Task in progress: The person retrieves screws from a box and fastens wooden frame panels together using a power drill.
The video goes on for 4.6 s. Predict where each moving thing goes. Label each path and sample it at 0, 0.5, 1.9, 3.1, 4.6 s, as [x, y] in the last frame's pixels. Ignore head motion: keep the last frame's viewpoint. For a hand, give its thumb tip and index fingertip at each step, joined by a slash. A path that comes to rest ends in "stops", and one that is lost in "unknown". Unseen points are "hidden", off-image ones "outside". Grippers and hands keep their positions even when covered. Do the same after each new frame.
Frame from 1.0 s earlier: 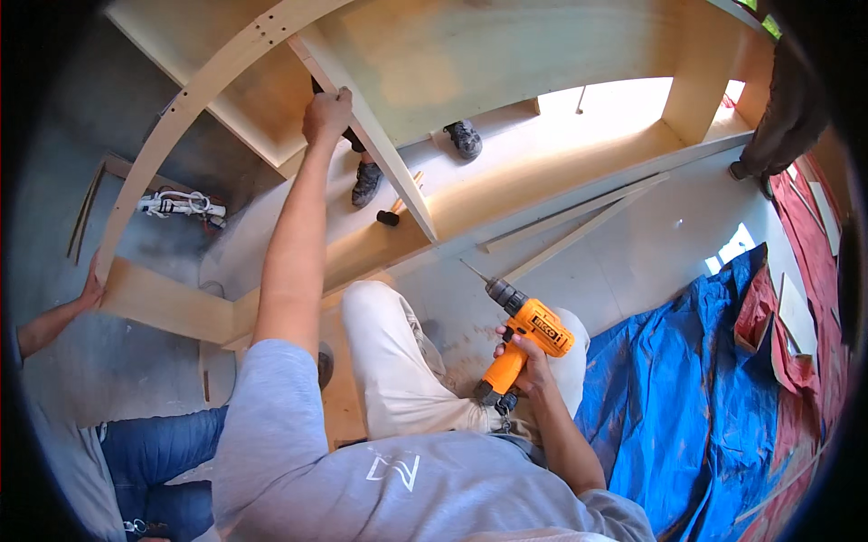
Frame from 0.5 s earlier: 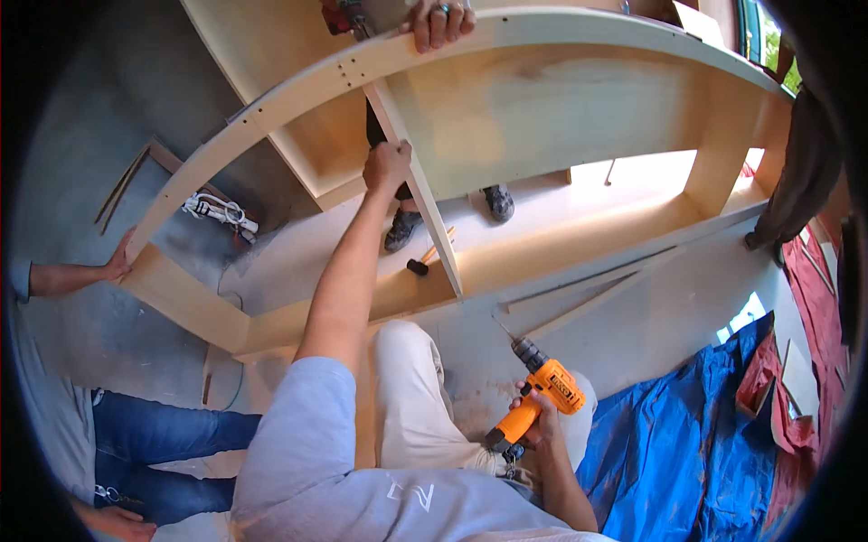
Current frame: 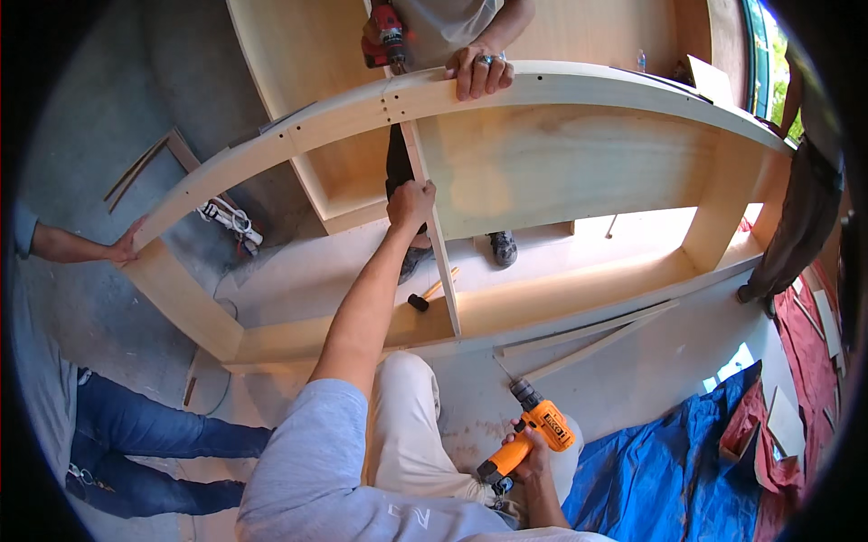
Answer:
orange cordless drill: [544, 423] [554, 400] [804, 339] [823, 278] hidden
black L-shaped try square: hidden hidden [695, 96] [721, 85] hidden
left hand: [431, 184]/[423, 196] [413, 175]/[400, 175] [676, 154]/[669, 168] [751, 112]/[738, 112] unknown
right hand: [529, 431]/[525, 418] [538, 405]/[532, 396] [790, 345]/[789, 338] [820, 288]/[814, 285] unknown

